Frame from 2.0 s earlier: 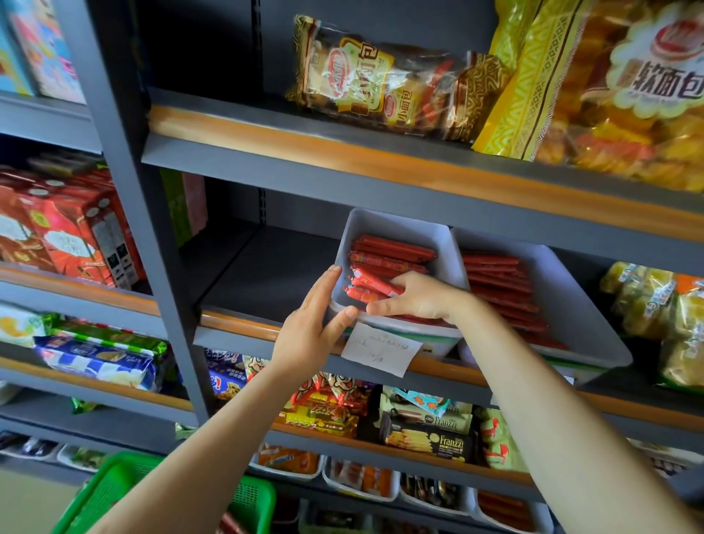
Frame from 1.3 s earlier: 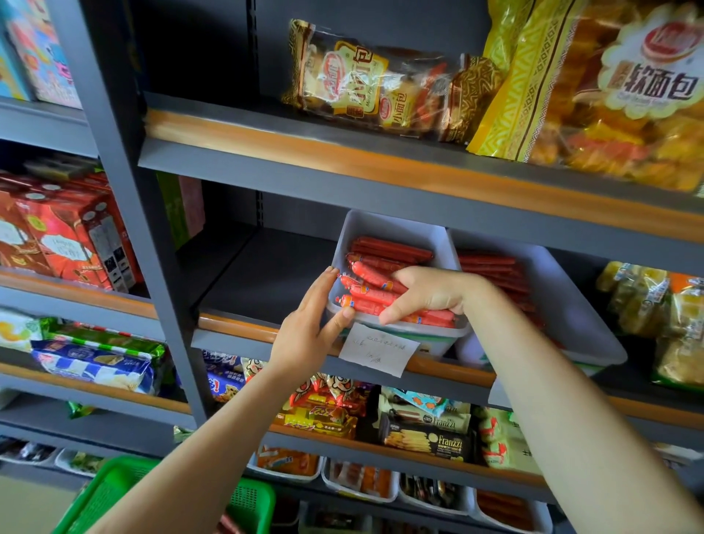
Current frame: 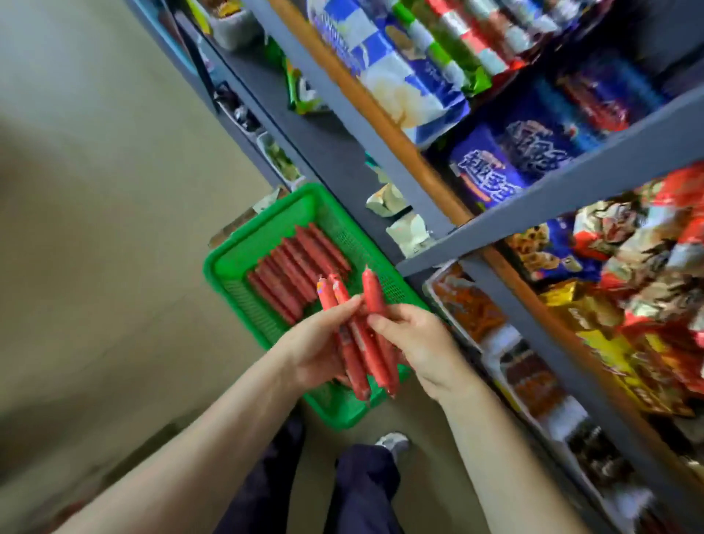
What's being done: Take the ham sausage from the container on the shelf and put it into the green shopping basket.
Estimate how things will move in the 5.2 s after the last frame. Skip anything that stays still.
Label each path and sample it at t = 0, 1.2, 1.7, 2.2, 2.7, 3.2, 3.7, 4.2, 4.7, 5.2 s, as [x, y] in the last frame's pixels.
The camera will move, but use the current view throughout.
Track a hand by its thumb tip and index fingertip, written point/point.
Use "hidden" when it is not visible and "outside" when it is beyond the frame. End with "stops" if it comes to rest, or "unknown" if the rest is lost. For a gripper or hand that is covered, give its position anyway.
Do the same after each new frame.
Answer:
bunch of red ham sausages: [359, 334] [360, 345] [334, 316] [298, 269] hidden hidden hidden hidden hidden hidden
left hand: [358, 301]/[385, 311] [343, 347]/[345, 342] [325, 317]/[324, 312] [303, 284]/[296, 268] [480, 268]/[488, 254] unknown
right hand: [369, 320]/[363, 314] [367, 332]/[377, 334] [339, 302]/[339, 293] [315, 272]/[315, 260] [504, 255]/[488, 249] unknown

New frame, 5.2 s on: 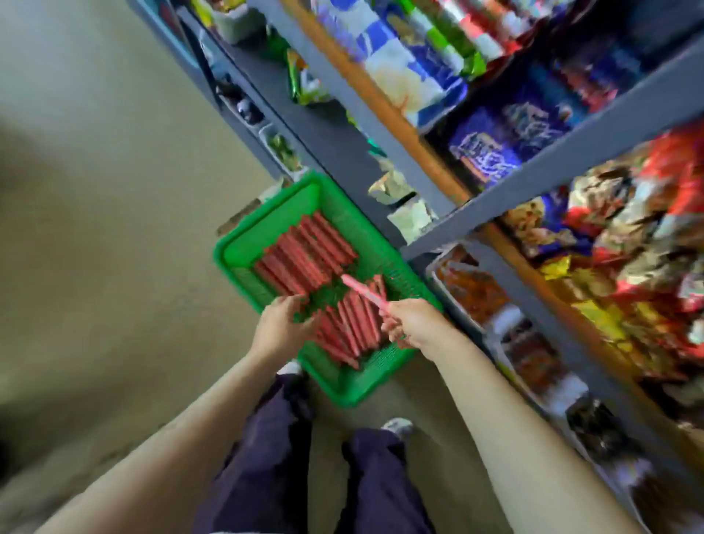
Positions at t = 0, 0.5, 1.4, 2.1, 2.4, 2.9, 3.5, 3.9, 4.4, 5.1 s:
red ham sausage: [372, 296] [357, 329] hidden hidden hidden hidden hidden hidden hidden hidden
bunch of red ham sausages: outside outside outside outside outside hidden hidden [623, 242] [395, 310] [381, 309]
left hand: [325, 320]/[308, 306] [308, 365]/[291, 319] unknown
right hand: [391, 310]/[386, 320] [361, 344]/[360, 338] unknown

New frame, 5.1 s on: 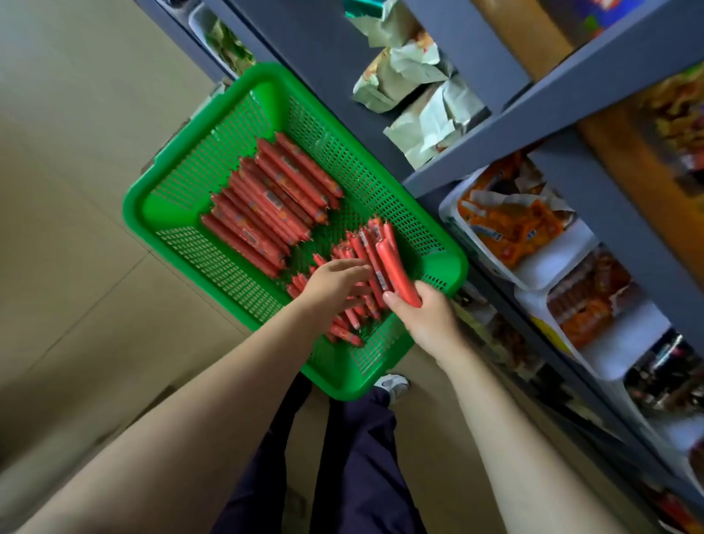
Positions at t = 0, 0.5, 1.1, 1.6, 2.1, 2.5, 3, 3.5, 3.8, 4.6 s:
bunch of red ham sausages: [385, 270] [290, 245] [250, 216] hidden hidden hidden hidden hidden hidden hidden
left hand: [370, 272]/[371, 269] [289, 229]/[287, 233] [263, 246]/[265, 242] unknown
right hand: [384, 294]/[389, 300] [329, 270]/[320, 267] [310, 244]/[301, 238] unknown

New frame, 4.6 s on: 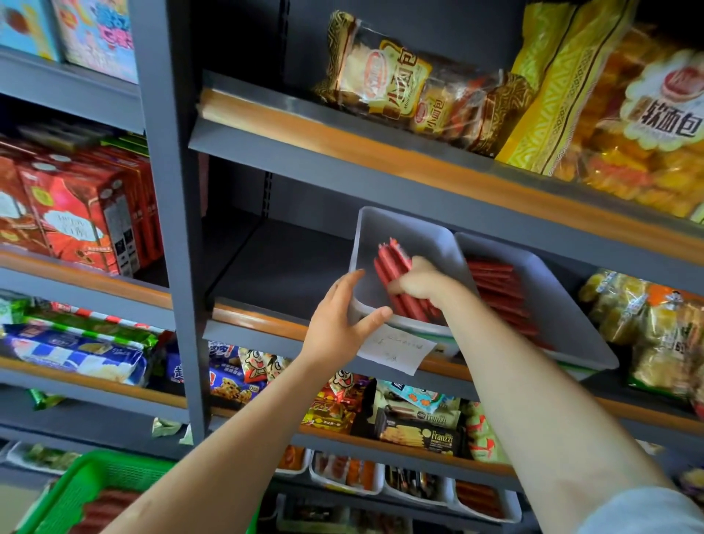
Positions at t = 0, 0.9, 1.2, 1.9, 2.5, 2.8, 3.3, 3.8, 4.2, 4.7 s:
bunch of red ham sausages: [407, 284] [199, 436] [147, 499] outside outside outside outside outside outside outside
left hand: [387, 306]/[361, 266] [195, 397]/[218, 412] [135, 466]/[170, 468] outside outside outside outside outside outside outside/[177, 530]
right hand: [386, 291]/[400, 276] [190, 426]/[192, 431] [156, 480]/[148, 483] outside/[181, 528] [115, 529]/[116, 519] [128, 530]/[127, 530] outside outside outside/[173, 533] outside/[175, 529]

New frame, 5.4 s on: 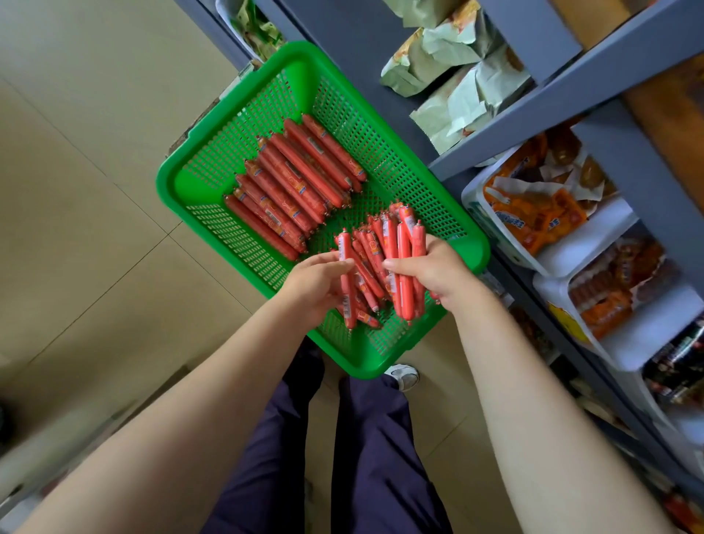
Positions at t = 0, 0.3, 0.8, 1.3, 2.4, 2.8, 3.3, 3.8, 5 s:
right hand: [384, 268]/[389, 250] [393, 264]/[397, 242] [394, 250]/[397, 246] unknown

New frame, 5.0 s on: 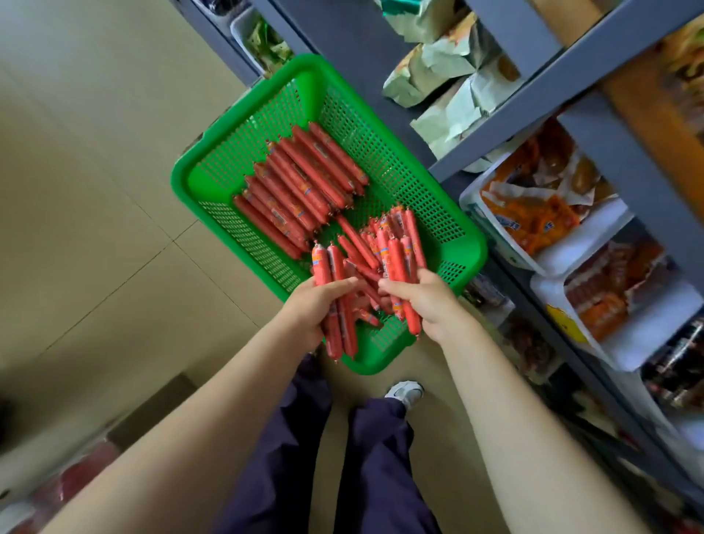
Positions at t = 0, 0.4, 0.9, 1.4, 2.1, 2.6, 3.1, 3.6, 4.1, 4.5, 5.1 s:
bunch of red ham sausages: [368, 293] [329, 302] [344, 298] [370, 289] [281, 203] [274, 186] hidden hidden hidden hidden hidden
left hand: [357, 287]/[360, 284] [348, 288]/[351, 288] [349, 274]/[364, 279] [369, 277]/[379, 270] [299, 209]/[301, 196] [296, 219]/[295, 205] unknown
right hand: [380, 288]/[382, 278] [393, 281]/[404, 272] [411, 259]/[408, 253] [374, 272]/[369, 275] [318, 228]/[314, 220] [335, 226]/[328, 217] unknown

